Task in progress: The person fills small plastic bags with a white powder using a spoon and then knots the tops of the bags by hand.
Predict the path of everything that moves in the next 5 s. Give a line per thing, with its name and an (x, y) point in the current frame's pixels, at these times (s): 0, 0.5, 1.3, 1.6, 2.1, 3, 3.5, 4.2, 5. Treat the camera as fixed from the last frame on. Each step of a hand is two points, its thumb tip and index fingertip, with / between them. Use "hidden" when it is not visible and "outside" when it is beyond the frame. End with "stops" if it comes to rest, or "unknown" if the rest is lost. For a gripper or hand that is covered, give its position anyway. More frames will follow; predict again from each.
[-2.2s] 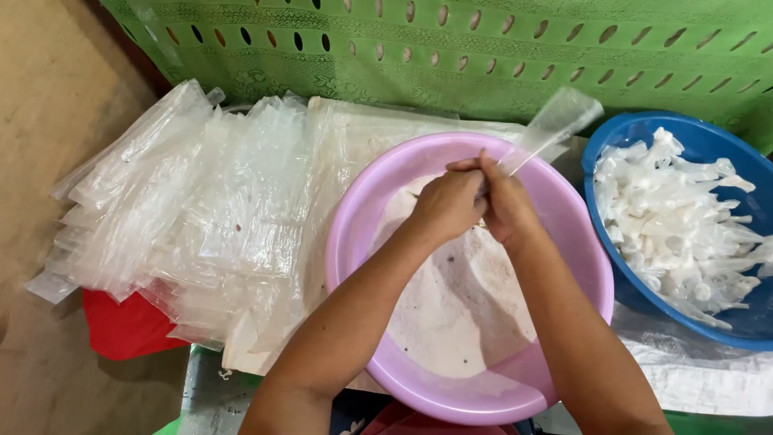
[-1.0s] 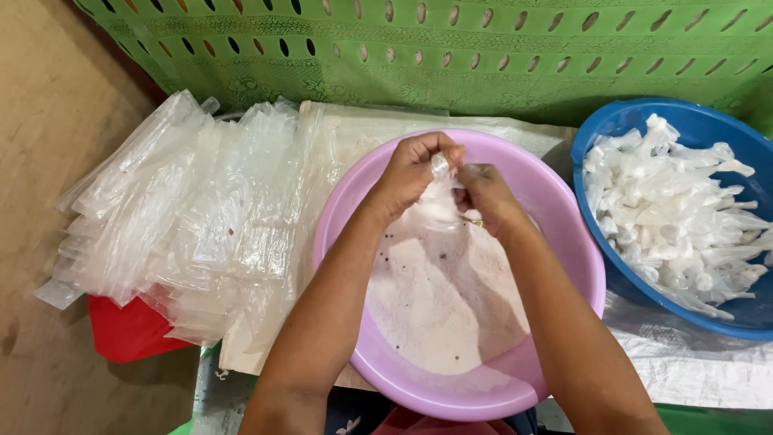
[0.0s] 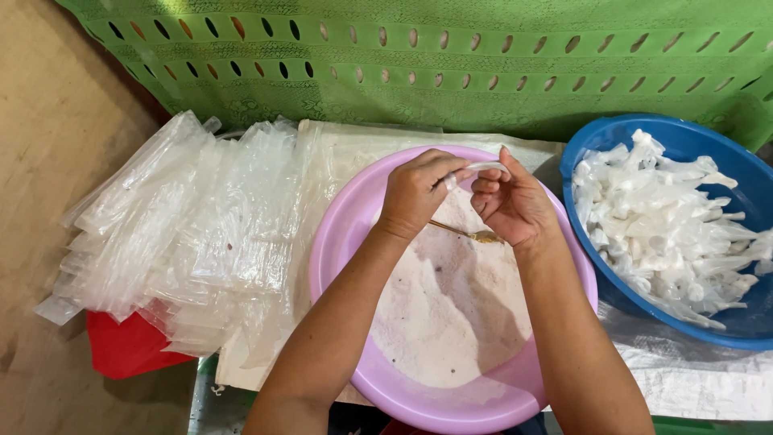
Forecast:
gold long-handled spoon: (464, 232) (464, 232) (464, 232) (464, 232) (464, 232) (464, 232) (464, 232) (431, 218) (474, 189)
small clear plastic bag: (469, 172) (441, 169) (447, 174) (458, 165) (463, 165) (463, 176) (430, 158) hidden hidden
left hand: (468, 172)/(471, 163) (444, 162)/(443, 158) (456, 175)/(458, 168) (468, 167)/(469, 171) (472, 171)/(473, 170) (462, 172)/(459, 171) (425, 143)/(423, 144) (433, 139)/(438, 114) (268, 160)/(261, 155)
right hand: (505, 151)/(507, 180) (444, 191)/(457, 141) (463, 185)/(479, 125) (475, 176)/(498, 116) (478, 173)/(510, 116) (478, 178)/(510, 119) (470, 191)/(471, 167) (447, 220)/(445, 227) (482, 184)/(477, 177)

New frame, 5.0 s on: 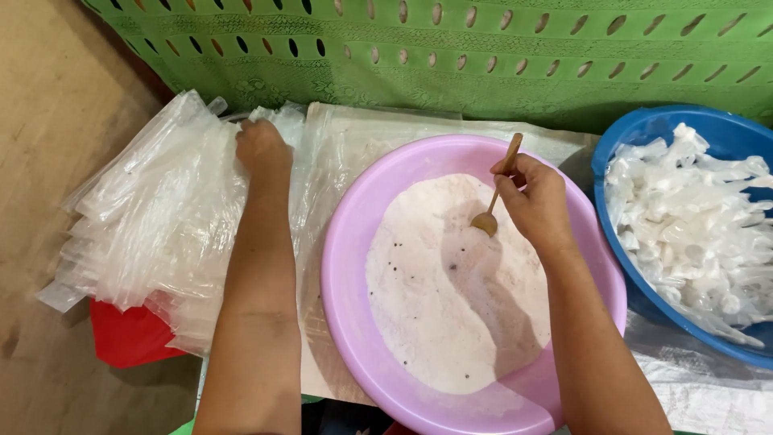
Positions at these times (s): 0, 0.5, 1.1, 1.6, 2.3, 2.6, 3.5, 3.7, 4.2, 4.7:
gold long-handled spoon: (498, 188) (509, 189) (533, 183) (527, 181) (595, 148) (603, 146) (596, 138) (548, 167) (538, 168) (610, 102)
small clear plastic bag: hidden (286, 121) (269, 73) (457, 174) (443, 193) (448, 206) (443, 201) (427, 188) (436, 190) (448, 194)
left hand: (275, 146)/(267, 140) (279, 109)/(267, 102) (249, 50)/(247, 50) (471, 174)/(471, 156) (457, 187)/(458, 152) (467, 207)/(472, 165) (461, 190)/(467, 153) (441, 174)/(445, 139) (442, 181)/(451, 131) (461, 183)/(478, 132)
right hand: (502, 180)/(497, 172) (517, 156)/(510, 163) (545, 143)/(532, 153) (554, 148)/(550, 143) (659, 133)/(653, 130) (670, 131)/(663, 130) (672, 124)/(653, 129) (601, 128)/(579, 134) (578, 139)/(568, 141) (691, 57)/(676, 62)

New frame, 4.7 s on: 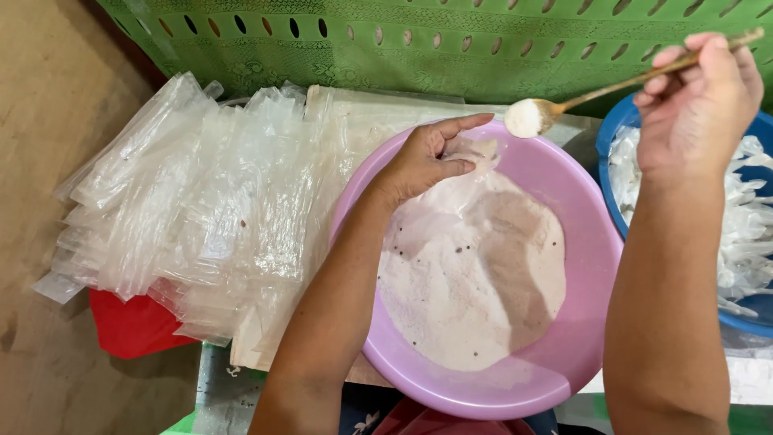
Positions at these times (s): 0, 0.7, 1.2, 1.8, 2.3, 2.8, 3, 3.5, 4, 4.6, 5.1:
gold long-handled spoon: (628, 82) (561, 191) (519, 203) stops
small clear plastic bag: (459, 179) (468, 176) (475, 156) (528, 108) (550, 84) (551, 140) (546, 152) (498, 164) (473, 155) (480, 171) (485, 156)
left hand: (472, 168)/(490, 116) (480, 168)/(495, 113) (485, 158)/(491, 103) (495, 168)/(495, 109) (500, 161)/(506, 174) (503, 198)/(499, 187) (506, 192)/(493, 190) (476, 184)/(467, 177) (476, 137)/(480, 131) (487, 180)/(481, 169) (480, 152)/(490, 144)
right hand: (707, 36)/(693, 41) (588, 145)/(572, 157) (516, 136)/(542, 70) (588, 46)/(623, 39) (671, 41)/(706, 11) (497, 137)/(469, 144) (577, 112)/(535, 119) (530, 124)/(495, 141) (468, 158)/(464, 194) (498, 139)/(500, 187) (515, 136)/(512, 160)

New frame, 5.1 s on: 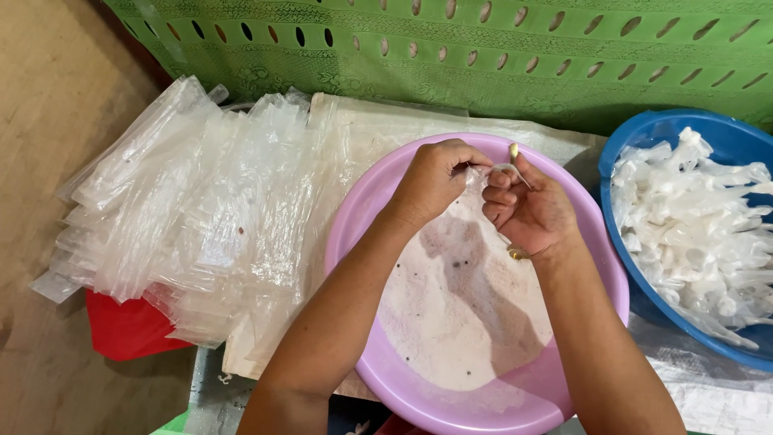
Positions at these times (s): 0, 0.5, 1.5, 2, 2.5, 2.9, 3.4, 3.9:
gold long-handled spoon: (515, 155) (515, 155) (515, 155) (515, 155) (515, 155) (512, 205) (513, 194) (500, 217)
small clear plastic bag: (486, 173) (468, 170) (490, 160) (511, 166) hidden hidden hidden hidden
left hand: (480, 169)/(491, 162) (471, 166)/(473, 156) (493, 161)/(489, 155) (491, 190)/(488, 140) (477, 173)/(471, 139) (476, 176)/(476, 145) (366, 101)/(358, 82) (231, 146)/(228, 145)
right hand: (517, 154)/(513, 178) (468, 183)/(490, 143) (499, 173)/(523, 129) (542, 163)/(575, 115) (528, 187)/(538, 176) (500, 199)/(497, 195) (519, 171)/(549, 135) (505, 175)/(502, 165)

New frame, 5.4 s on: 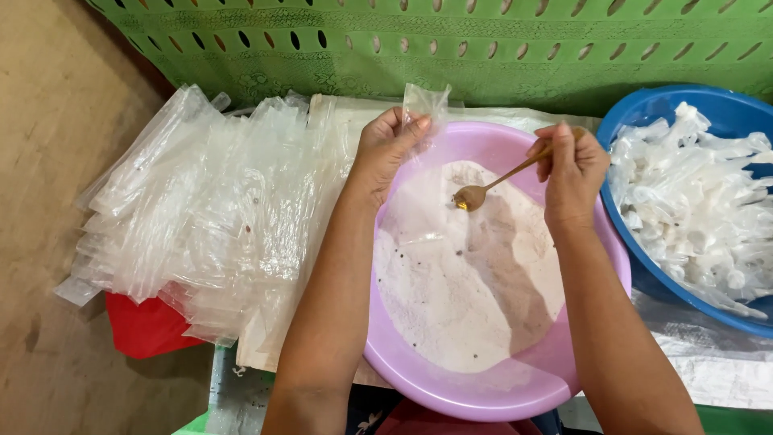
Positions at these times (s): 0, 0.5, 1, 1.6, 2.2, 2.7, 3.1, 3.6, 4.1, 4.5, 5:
gold long-handled spoon: (517, 168) (550, 155) (620, 80) (556, 160) (629, 112) (598, 109) (485, 243) stops
small clear plastic bag: (420, 151) (447, 166) (464, 170) (458, 163) (461, 165) (458, 155) (462, 152) (467, 145) (474, 140) (533, 136) (526, 161)
left hand: (431, 118)/(421, 120) (464, 170)/(459, 142) (480, 181)/(478, 146) (474, 162)/(469, 117) (472, 166)/(468, 122) (470, 157)/(461, 108) (476, 154)/(467, 98) (483, 175)/(480, 119) (502, 179)/(512, 160) (484, 190)/(481, 190) (497, 189)/(480, 192)
right hand: (561, 122)/(538, 133) (608, 114)/(592, 120) (730, 8)/(709, 21) (617, 106)/(588, 116) (731, 61)/(698, 65) (681, 44)/(651, 50) (522, 133)/(538, 96) (504, 120)/(543, 33) (507, 112)/(527, 43) (460, 163)/(472, 123) (581, 114)/(539, 125)

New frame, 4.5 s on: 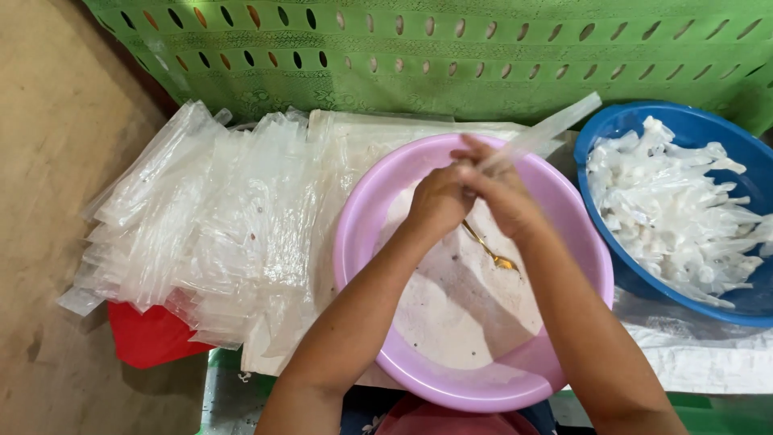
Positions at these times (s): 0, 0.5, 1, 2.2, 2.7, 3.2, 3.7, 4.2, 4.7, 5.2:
small clear plastic bag: (519, 145) (514, 167) (442, 159) (464, 169) (449, 167) (463, 170) (469, 151) (472, 164) (500, 162) hidden
left hand: (477, 195)/(474, 195) (490, 192)/(474, 196) (420, 142)/(419, 141) (471, 170)/(474, 161) (451, 165)/(454, 151) (462, 169)/(465, 165) (472, 159)/(471, 152) (473, 156)/(477, 157) (496, 184)/(493, 173) (473, 156)/(465, 137)
right hand: (456, 169)/(464, 134) (561, 125)/(524, 136) (473, 164)/(459, 203) (493, 149)/(504, 183) (451, 184)/(463, 145) (472, 175)/(479, 134) (490, 162)/(501, 126) (484, 170)/(497, 127) (525, 149)/(554, 109) (633, 132)/(635, 122)

